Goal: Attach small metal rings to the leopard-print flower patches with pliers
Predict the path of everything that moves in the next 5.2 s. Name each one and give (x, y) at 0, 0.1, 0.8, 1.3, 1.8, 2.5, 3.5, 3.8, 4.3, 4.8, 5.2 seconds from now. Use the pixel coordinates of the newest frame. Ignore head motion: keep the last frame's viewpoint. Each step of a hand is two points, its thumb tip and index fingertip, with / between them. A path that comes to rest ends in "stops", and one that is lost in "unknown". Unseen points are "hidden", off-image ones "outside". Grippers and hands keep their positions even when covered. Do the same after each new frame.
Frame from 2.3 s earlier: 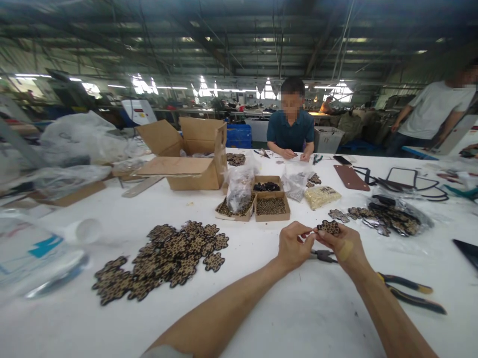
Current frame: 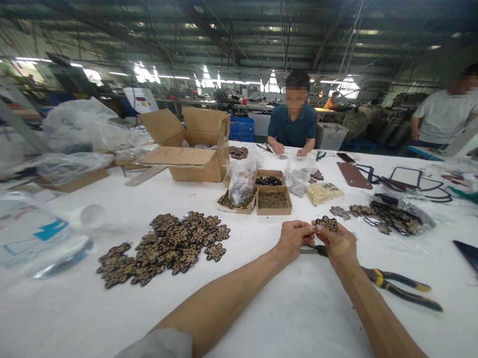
leopard-print flower patch: (325, 225) (325, 225) (324, 224) (327, 224) (327, 231) (330, 236) (331, 239) stops
left hand: (317, 228)/(312, 230) (316, 228)/(311, 229) (315, 230)/(308, 227) (313, 228)/(309, 225) (313, 231)/(311, 224) (312, 230)/(311, 226) (314, 234)/(316, 229) (318, 236)/(316, 230) (319, 235)/(316, 230) (324, 233)/(320, 232) (325, 237)/(320, 235)
right hand: (319, 225)/(321, 222) (318, 226)/(321, 222) (321, 225)/(320, 222) (324, 224)/(324, 223) (325, 226)/(328, 220) (318, 231)/(319, 230) (321, 233)/(321, 234) (321, 232)/(321, 235) (323, 232)/(323, 235) stops

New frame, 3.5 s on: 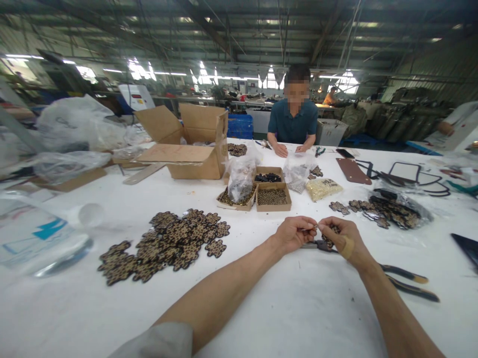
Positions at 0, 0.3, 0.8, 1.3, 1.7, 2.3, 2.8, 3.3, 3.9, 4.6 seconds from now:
left hand: (313, 229)/(315, 224) (317, 231)/(315, 225) (318, 230)/(315, 225) (323, 228)/(319, 227) (323, 231)/(319, 229) (322, 240)/(320, 235) (318, 232)/(316, 229) (319, 232)/(316, 227) stops
right hand: (319, 227)/(320, 229) (319, 227)/(320, 230) (322, 227)/(322, 230) (322, 229)/(323, 233) (323, 229)/(323, 233) (327, 238)/(329, 243) (329, 222)/(328, 221) (323, 223)/(325, 220) (324, 220)/(326, 218) (323, 219)/(326, 219)

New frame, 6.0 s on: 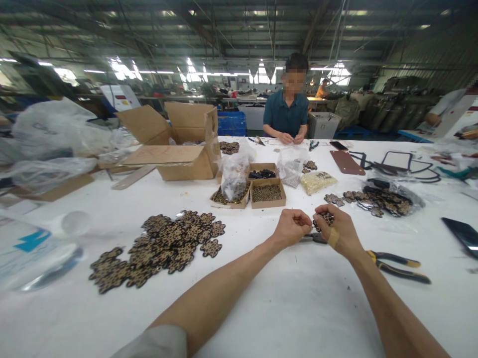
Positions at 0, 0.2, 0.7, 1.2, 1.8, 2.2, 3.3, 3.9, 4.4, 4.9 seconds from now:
leopard-print flower patch: (323, 221) (322, 221) (307, 223) (308, 223) (311, 222) (315, 224) (308, 228) (304, 229) stops
left hand: (313, 230)/(312, 226) (310, 228)/(310, 225) (308, 220)/(306, 219) (308, 216)/(305, 216) (308, 220)/(310, 220) (315, 232)/(316, 210) (312, 223)/(314, 223) (307, 222)/(313, 224) (307, 222)/(311, 223) (309, 223)/(306, 225)
right hand: (316, 217)/(317, 214) (315, 218)/(315, 214) (313, 216)/(314, 212) (314, 216)/(314, 217) (312, 219)/(314, 224) (316, 221)/(320, 227) stops

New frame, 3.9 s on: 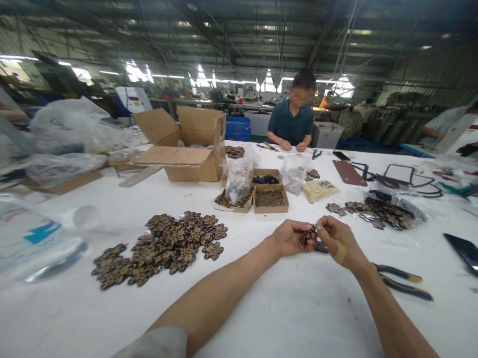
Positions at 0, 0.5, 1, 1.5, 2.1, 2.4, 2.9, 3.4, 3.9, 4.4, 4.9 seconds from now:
leopard-print flower patch: (308, 236) (307, 235) (305, 236) (304, 236) (303, 238) (303, 235) (304, 235) (305, 231) (310, 238) (316, 256) (322, 261)
left hand: (310, 229)/(316, 231) (311, 229)/(315, 231) (312, 230)/(310, 232) (312, 232)/(311, 234) (315, 232)/(312, 234) (312, 231)/(310, 232) (314, 230)/(310, 232) (314, 226)/(310, 228) (324, 235)/(322, 236) (329, 252)/(328, 250) (333, 259)/(331, 256)
right hand: (317, 228)/(319, 231) (316, 228)/(319, 231) (319, 231)/(321, 234) (318, 232)/(320, 236) (317, 231)/(319, 235) (317, 231)/(320, 235) (318, 230)/(319, 233) (347, 221)/(349, 221) (355, 251)/(351, 237) (338, 259)/(334, 255) (341, 263)/(342, 266)

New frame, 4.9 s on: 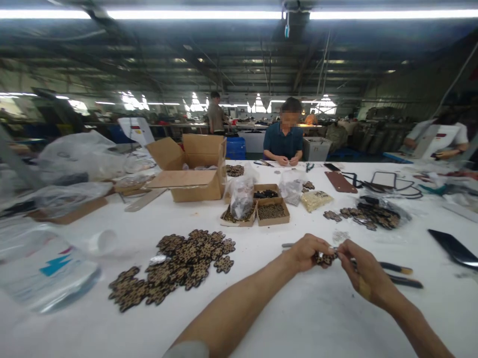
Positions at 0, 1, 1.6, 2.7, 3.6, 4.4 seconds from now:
yellow and black pliers: (391, 273) (377, 263) (388, 245) (347, 248) (339, 232) (329, 241)
leopard-print flower patch: (326, 259) (322, 251) (321, 249) (320, 253) (303, 226) (301, 225)
left hand: (334, 255)/(333, 254) (332, 244)/(330, 246) (331, 244)/(327, 246) (327, 251)/(325, 251) (312, 220)/(309, 223) (310, 218)/(307, 220)
right hand: (341, 257)/(343, 260) (382, 270)/(380, 257) (375, 249)/(372, 248) (336, 250)/(339, 253) (326, 229)/(324, 238) (322, 246)/(317, 244)

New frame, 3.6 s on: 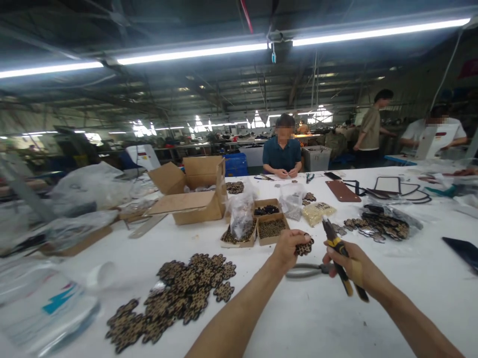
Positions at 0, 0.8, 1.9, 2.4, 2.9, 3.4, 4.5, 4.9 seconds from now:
yellow and black pliers: (340, 253) (331, 264) (339, 253) (344, 252) (347, 254) (350, 254) (353, 258) (352, 251)
leopard-print flower patch: (303, 247) (301, 245) (313, 241) (316, 243) (319, 245) (322, 246) (328, 248) (326, 248)
left hand: (312, 240)/(310, 242) (310, 237)/(308, 239) (324, 245)/(326, 244) (327, 247)/(328, 246) (330, 251)/(331, 250) (331, 254)/(335, 251) stops
right hand: (327, 249)/(327, 258) (324, 268)/(320, 266) (338, 259)/(333, 236) (345, 257)/(341, 233) (348, 257)/(342, 241) (352, 257)/(344, 244) (350, 254)/(346, 251) (348, 252)/(346, 235)

